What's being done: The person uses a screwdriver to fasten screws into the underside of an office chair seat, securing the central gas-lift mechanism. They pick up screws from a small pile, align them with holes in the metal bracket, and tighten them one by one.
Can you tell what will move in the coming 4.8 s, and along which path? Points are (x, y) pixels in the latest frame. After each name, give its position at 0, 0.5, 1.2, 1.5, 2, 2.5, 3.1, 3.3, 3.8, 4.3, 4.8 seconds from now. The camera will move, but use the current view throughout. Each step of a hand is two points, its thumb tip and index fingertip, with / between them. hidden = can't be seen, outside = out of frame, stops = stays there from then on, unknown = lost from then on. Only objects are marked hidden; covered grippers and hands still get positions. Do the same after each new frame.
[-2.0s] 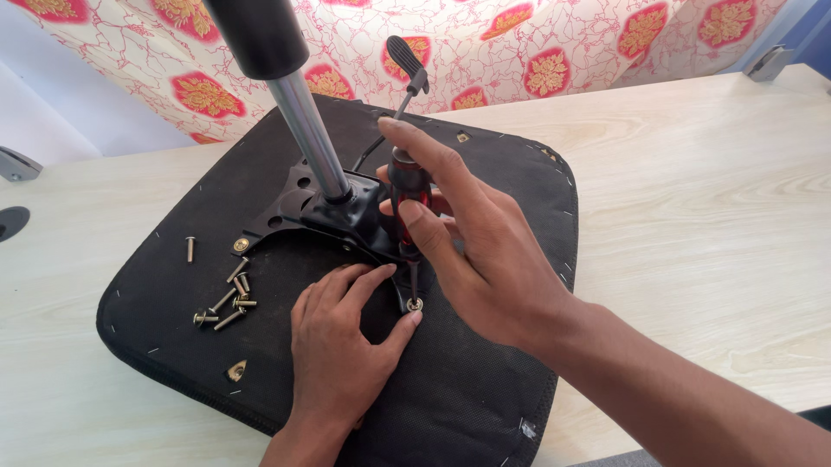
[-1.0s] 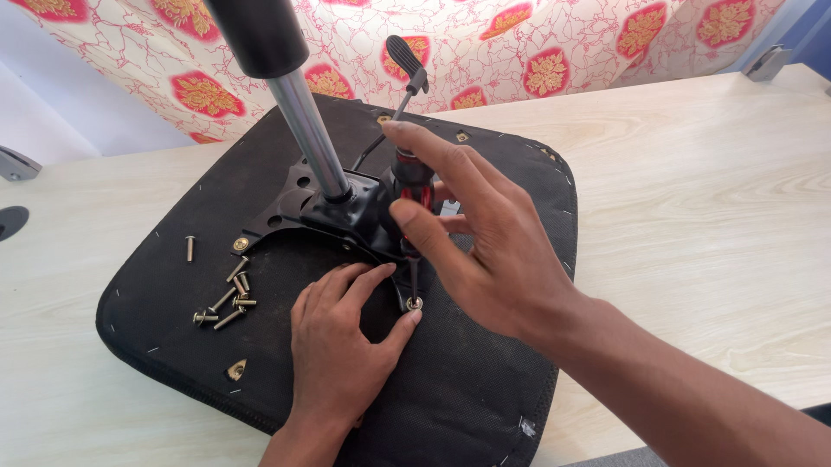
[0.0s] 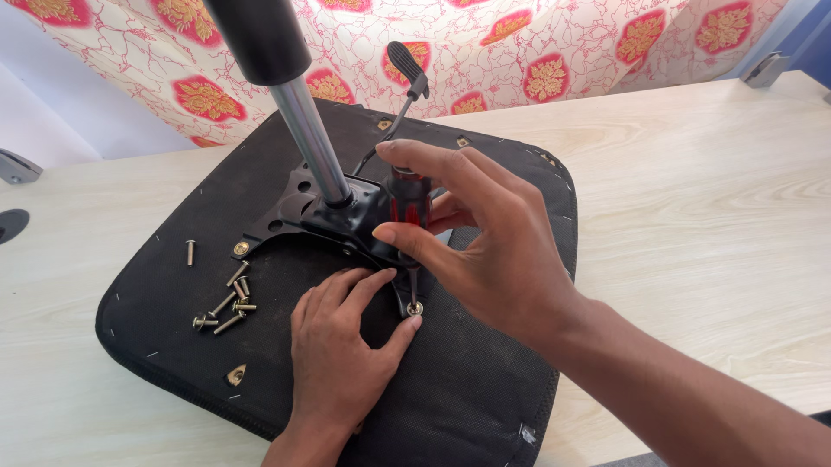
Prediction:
red and black screwdriver: (410, 217) (401, 220) (406, 222) (408, 223) (430, 212) (415, 215) (411, 217) (415, 218) (421, 219) (484, 184) (564, 181)
left hand: (415, 322)/(388, 277) (416, 322)/(389, 276) (417, 321)/(388, 275) (416, 322)/(389, 276) (416, 321)/(390, 276) (416, 321)/(389, 275) (414, 322)/(388, 278) (414, 322)/(388, 278) (416, 322)/(387, 277) (291, 300)/(264, 273) (250, 311)/(242, 309)
right hand: (383, 237)/(384, 150) (399, 229)/(378, 144) (379, 246)/(385, 158) (374, 246)/(390, 160) (412, 226)/(431, 141) (401, 239)/(403, 127) (396, 242)/(400, 147) (392, 242)/(409, 147) (388, 241)/(416, 151) (461, 202)/(516, 110) (578, 177)/(604, 167)

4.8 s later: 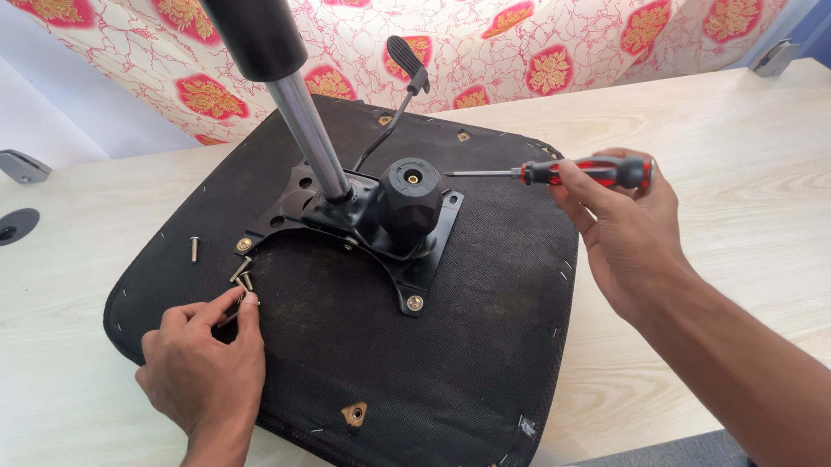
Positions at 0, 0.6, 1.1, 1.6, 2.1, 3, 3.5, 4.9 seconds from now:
red and black screwdriver: (558, 173) (546, 201) (515, 181) (523, 185) (510, 201) (492, 206) (501, 216) (473, 259)
black office chair seat with gas-lift mechanism: (353, 261) (353, 261) (353, 265) (350, 264) (330, 261) (335, 285) (336, 277) (305, 294)
brass screw: (245, 300) (252, 302) (327, 353) (316, 347) (261, 337) (286, 414) (258, 405) (244, 353)
left hand: (247, 305)/(239, 304) (243, 293)/(237, 292) (320, 338)/(318, 340) (308, 335)/(307, 335) (238, 321)/(235, 316) (256, 392)/(256, 390) (225, 386)/(224, 381) (227, 326)/(222, 318)
right hand: (572, 168)/(599, 157) (547, 212)/(582, 211) (523, 188)/(550, 193) (529, 195)/(556, 200) (516, 212)/(543, 221) (510, 205)/(529, 218) (523, 219)/(538, 232) (504, 261)/(519, 287)

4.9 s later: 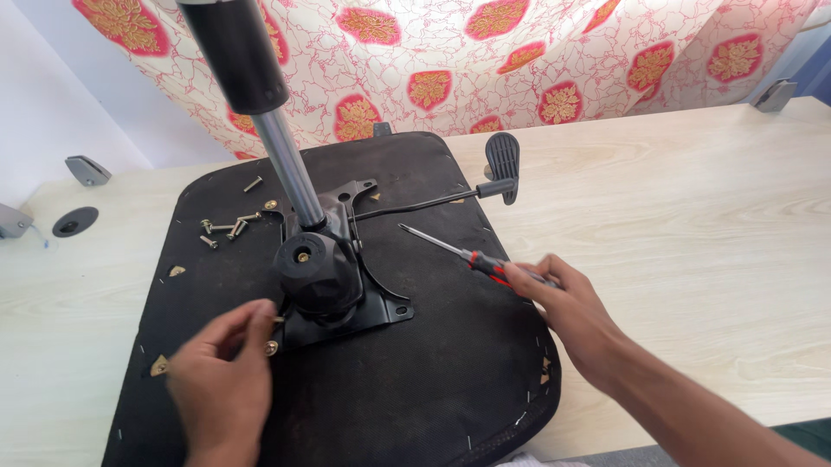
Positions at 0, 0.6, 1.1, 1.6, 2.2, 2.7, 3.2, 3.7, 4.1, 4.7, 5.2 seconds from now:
red and black screwdriver: (484, 263) (482, 265) (500, 277) (500, 260) (468, 260) (451, 233) (423, 260) (436, 242) (445, 244) (459, 251) (473, 260)
black office chair seat with gas-lift mechanism: (331, 285) (349, 294) (346, 295) (340, 301) stops
brass screw: (278, 319) hidden hidden (289, 328) (299, 326) (290, 327) (288, 328) (290, 326) (294, 326) (316, 333) (401, 321)
left hand: (264, 308)/(260, 302) (311, 294)/(307, 289) (290, 308)/(284, 299) (281, 323)/(277, 315) (290, 320)/(290, 312) (279, 319)/(278, 313) (280, 318)/(278, 311) (282, 319)/(280, 312) (283, 320)/(282, 314) (307, 327)/(301, 323) (403, 327)/(399, 311)
right hand: (513, 266)/(528, 293) (507, 266)/(519, 297) (515, 290)/(529, 295) (507, 267)/(516, 262) (482, 282)/(487, 287) (432, 252)/(444, 239) (416, 278)/(423, 277) (422, 259)/(425, 255) (428, 258)/(428, 252) (447, 268)/(444, 265) (457, 274)/(456, 273)

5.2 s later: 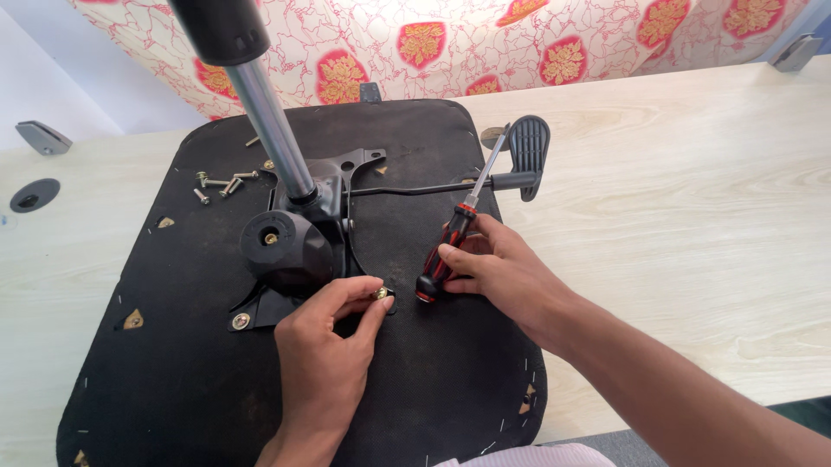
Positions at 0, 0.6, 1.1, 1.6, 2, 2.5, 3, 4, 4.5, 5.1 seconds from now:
red and black screwdriver: (460, 226) (461, 226) (461, 224) (451, 199) (474, 169) (426, 193) (395, 204) (366, 203) (366, 203) (358, 205)
left hand: (385, 299)/(380, 283) (383, 303)/(379, 296) (393, 305)/(387, 294) (392, 306)/(371, 271) stops
right hand: (443, 241)/(442, 240) (441, 239)/(443, 239) (448, 244)/(444, 243) (465, 219)/(461, 178) (497, 153)/(504, 132) (430, 181)/(449, 104) (395, 190)/(379, 84) (366, 202)/(338, 100) (357, 213)/(336, 118) (360, 208)/(319, 105)

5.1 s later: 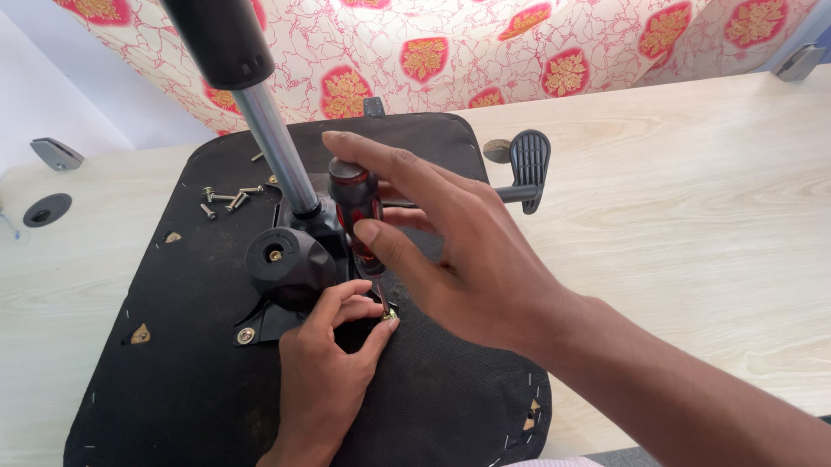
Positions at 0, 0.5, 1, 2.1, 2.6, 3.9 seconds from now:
right hand: (364, 228)/(326, 131) (356, 246)/(338, 154) (351, 228)/(328, 150) (371, 220)/(342, 137) (355, 248)/(347, 154) (357, 227)/(331, 142)

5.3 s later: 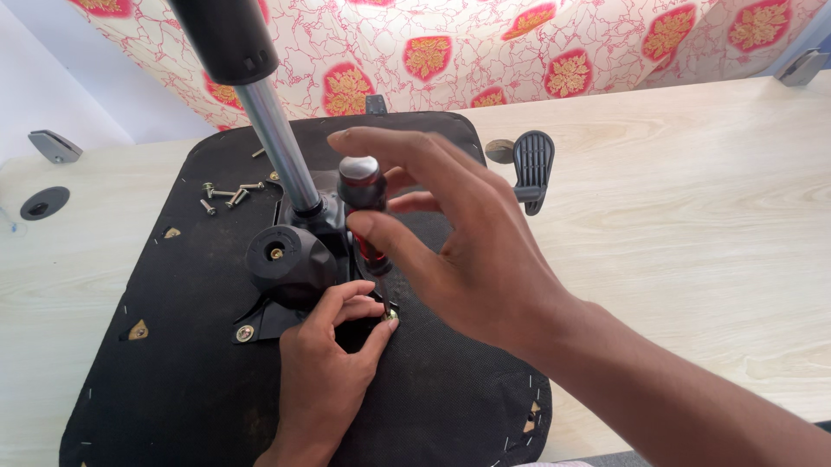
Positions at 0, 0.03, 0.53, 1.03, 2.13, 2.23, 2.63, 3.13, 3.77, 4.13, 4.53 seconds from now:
right hand: (362, 224)/(341, 145) (357, 231)/(342, 151) (373, 211)/(341, 128) (355, 231)/(341, 151) (353, 246)/(336, 159) (374, 218)/(343, 134) (370, 216)/(346, 132) (352, 248)/(342, 155) (355, 241)/(341, 148) (358, 232)/(346, 141) (361, 245)/(351, 159)

